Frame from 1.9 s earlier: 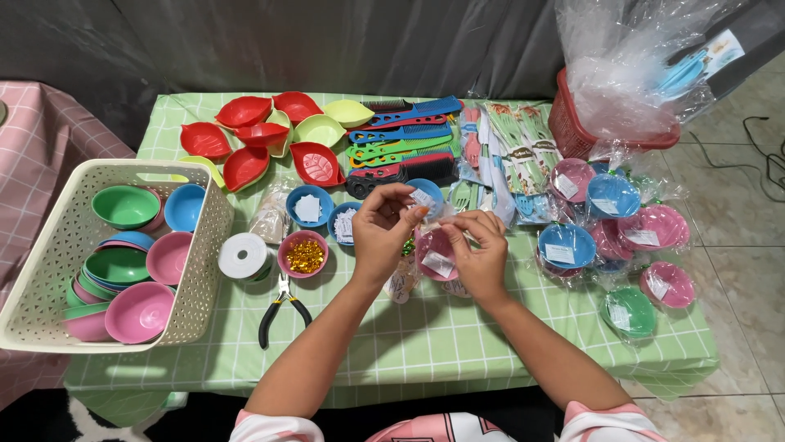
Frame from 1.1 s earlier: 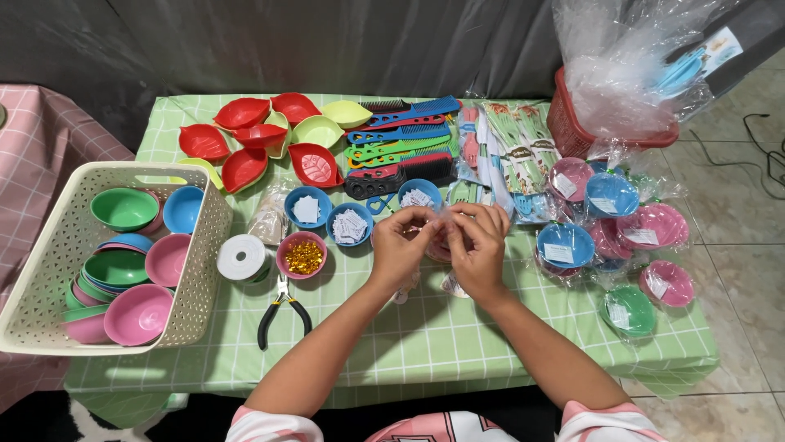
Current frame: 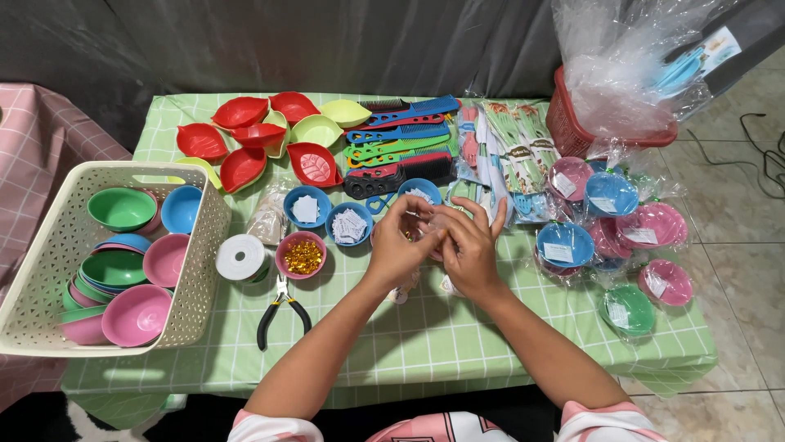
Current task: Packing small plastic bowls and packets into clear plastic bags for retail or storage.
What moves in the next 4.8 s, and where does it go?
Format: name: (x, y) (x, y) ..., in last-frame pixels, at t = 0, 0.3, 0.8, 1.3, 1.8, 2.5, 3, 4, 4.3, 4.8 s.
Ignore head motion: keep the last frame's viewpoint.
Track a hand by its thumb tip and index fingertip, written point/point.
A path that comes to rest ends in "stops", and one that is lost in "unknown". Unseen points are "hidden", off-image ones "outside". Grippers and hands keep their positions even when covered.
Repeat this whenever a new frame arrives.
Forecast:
pink bowl in clear bag with label: (434, 239) (429, 247) (443, 248) (441, 247) (375, 206) (368, 220) (372, 225) (418, 251) (418, 252) (408, 255)
metallic twist tie: hidden hidden hidden hidden hidden hidden hidden (436, 222) (438, 226) (414, 225)
left hand: (441, 232)/(434, 212) (434, 221)/(432, 218) (441, 229)/(445, 224) (444, 232)/(449, 219) (367, 190)/(369, 187) (365, 192)/(371, 186) (371, 199)/(375, 188) (420, 224)/(426, 212) (425, 229)/(429, 218) (424, 232)/(407, 216)
right hand: (441, 229)/(431, 226) (431, 239)/(428, 237) (449, 222)/(435, 217) (447, 224)/(432, 203) (435, 187)/(427, 157) (405, 232)/(403, 229) (408, 234)/(406, 231) (444, 223)/(439, 220) (444, 227)/(443, 219) (419, 244)/(417, 219)

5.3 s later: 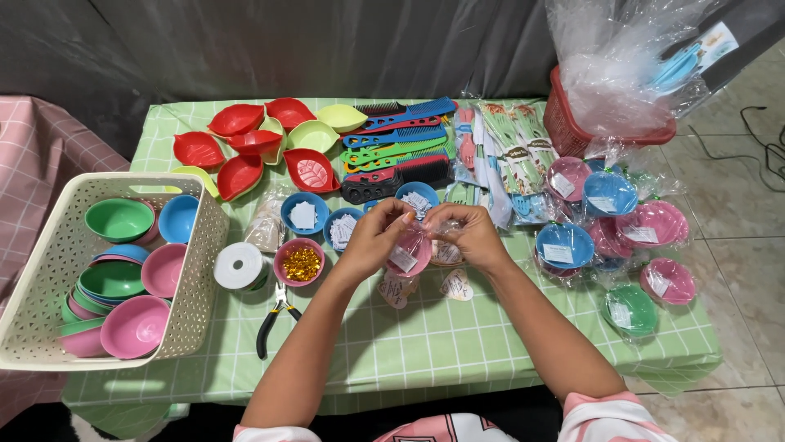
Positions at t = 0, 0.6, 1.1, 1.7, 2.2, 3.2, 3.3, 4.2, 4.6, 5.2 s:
pink bowl in clear bag with label: (408, 252) (413, 254) (415, 248) (428, 242) (440, 242) (426, 261) (424, 261) (431, 245) (603, 209) (631, 236)
left hand: (412, 215)/(416, 213) (414, 224)/(422, 219) (416, 225)/(419, 219) (420, 221)/(425, 227) (447, 236)/(446, 240) (432, 238)/(423, 223) (431, 238)/(424, 221) (414, 216)/(411, 202) (429, 223)/(424, 200) (431, 233)/(432, 222)
right hand: (420, 237)/(427, 231) (424, 235)/(427, 231) (424, 230)/(426, 228) (432, 218)/(436, 214) (444, 210)/(444, 213) (428, 221)/(430, 213) (428, 221)/(428, 215) (417, 238)/(424, 197) (611, 195)/(615, 174) (641, 211)/(659, 187)

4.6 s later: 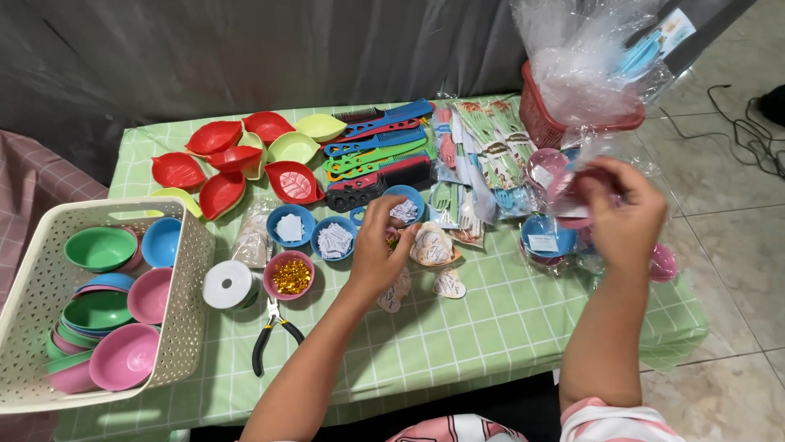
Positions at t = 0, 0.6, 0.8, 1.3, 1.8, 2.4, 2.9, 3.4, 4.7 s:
pink bowl in clear bag with label: (581, 196) (610, 221) stops
pink plastic bowl: (124, 356) (124, 356) (124, 356) (124, 356) (124, 356) (124, 356) (124, 356) (124, 356) (222, 294)
clear plastic bag: hidden hidden hidden hidden (433, 237) (442, 275) (470, 286) (424, 286) (442, 266)
left hand: (415, 224)/(408, 202) (418, 234)/(418, 223) (417, 234)/(416, 223) (411, 233)/(403, 229) (410, 220)/(394, 196) (420, 237)/(402, 245) (433, 253)/(430, 257) (410, 233)/(411, 234) (189, 305)/(178, 310)
right hand: (589, 182)/(590, 162) (619, 195)/(634, 170) (650, 144)/(660, 126) (631, 57)/(638, 55) (444, 234)/(440, 194) (432, 228)/(429, 233) (454, 226)/(453, 237) (448, 234)/(448, 243) (449, 226)/(450, 239)

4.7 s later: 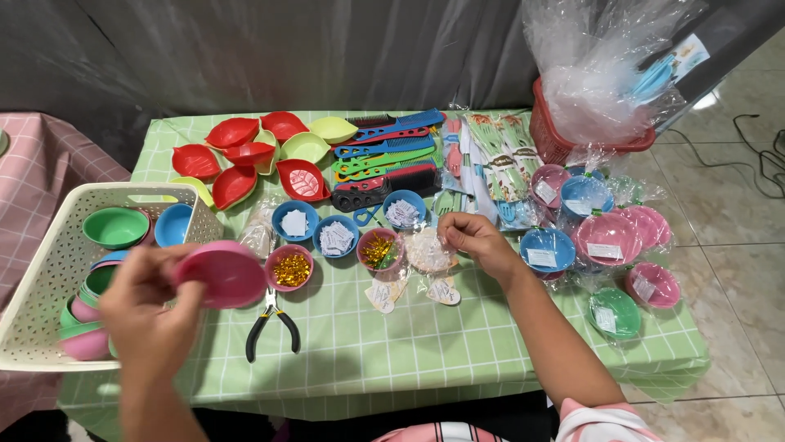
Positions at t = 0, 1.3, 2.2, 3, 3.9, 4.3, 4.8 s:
pink plastic bowl: (221, 275) (422, 224) (422, 237) (428, 233) (422, 240) (413, 249) (413, 243)
white paper label: hidden hidden hidden hidden (391, 223) (407, 223) (409, 233)
left hand: (190, 283)/(178, 286) (412, 236)/(410, 208) (410, 227)/(414, 207) (294, 221)/(294, 215) (383, 219)/(390, 214) (394, 229)/(406, 227) (393, 230)/(408, 217)
right hand: (445, 231)/(446, 244) (432, 225)/(428, 218) (432, 220)/(423, 206) (439, 212)/(428, 204) (430, 220)/(421, 211) (422, 227)/(413, 218) (423, 225)/(417, 212)

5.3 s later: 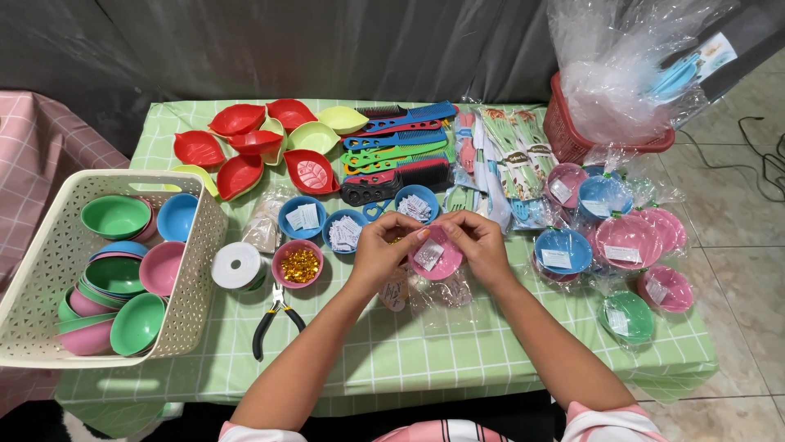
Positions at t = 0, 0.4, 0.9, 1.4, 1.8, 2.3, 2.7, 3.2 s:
pink plastic bowl: (434, 252) (422, 274) (414, 284) (417, 262) (417, 249) (420, 268) (421, 271) (424, 265)
clear plastic bag: (442, 280) (422, 279) (416, 269) (426, 255) (418, 246) (420, 266) (414, 267) (423, 259)
white paper label: (428, 254) (416, 272) (411, 281) (418, 266) (420, 264) (419, 275) stops
left hand: (424, 232)/(420, 225) (424, 223)/(410, 228) (435, 236)/(410, 203) (441, 272)/(428, 231) (431, 232)/(419, 219) (430, 231)/(427, 233) (391, 203)/(387, 195) (441, 246)/(432, 224)
right hand: (441, 221)/(437, 231) (441, 234)/(446, 244) (428, 251)/(436, 251) (464, 231)/(479, 218) (426, 255)/(429, 206) (428, 232)/(424, 267) (430, 237)/(433, 269) (441, 234)/(424, 241)

